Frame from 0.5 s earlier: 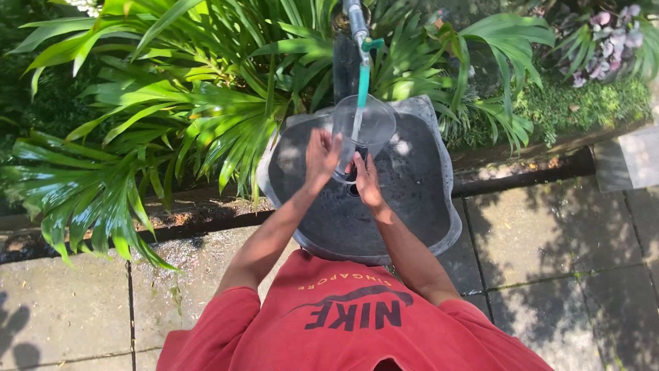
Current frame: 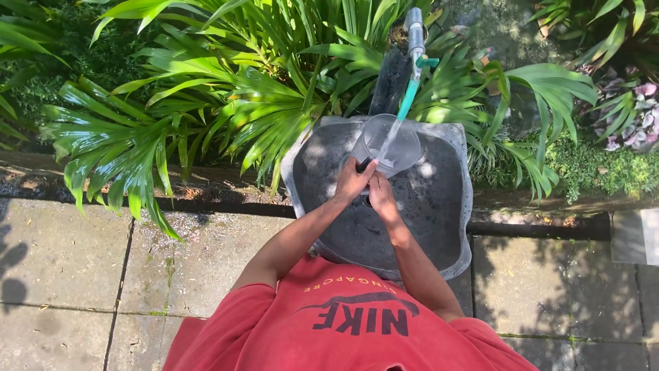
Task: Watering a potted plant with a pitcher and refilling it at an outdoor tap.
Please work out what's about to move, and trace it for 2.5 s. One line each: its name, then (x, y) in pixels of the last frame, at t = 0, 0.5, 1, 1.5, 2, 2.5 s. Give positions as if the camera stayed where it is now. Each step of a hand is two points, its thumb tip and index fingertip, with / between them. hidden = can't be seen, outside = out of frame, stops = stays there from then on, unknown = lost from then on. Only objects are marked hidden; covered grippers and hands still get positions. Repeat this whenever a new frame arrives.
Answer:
clear plastic pitcher: (386, 149) (370, 161) (374, 167) stops
left hand: (377, 163)/(360, 170) (364, 165)/(354, 169) (359, 165)/(353, 176) (363, 162)/(356, 172) (359, 156)/(354, 169) (359, 155)/(352, 168)
right hand: (373, 173)/(365, 179) (397, 159)/(395, 159) (408, 158)/(407, 147) (413, 146)/(412, 145) (410, 136)/(403, 133) (409, 135)/(402, 133)

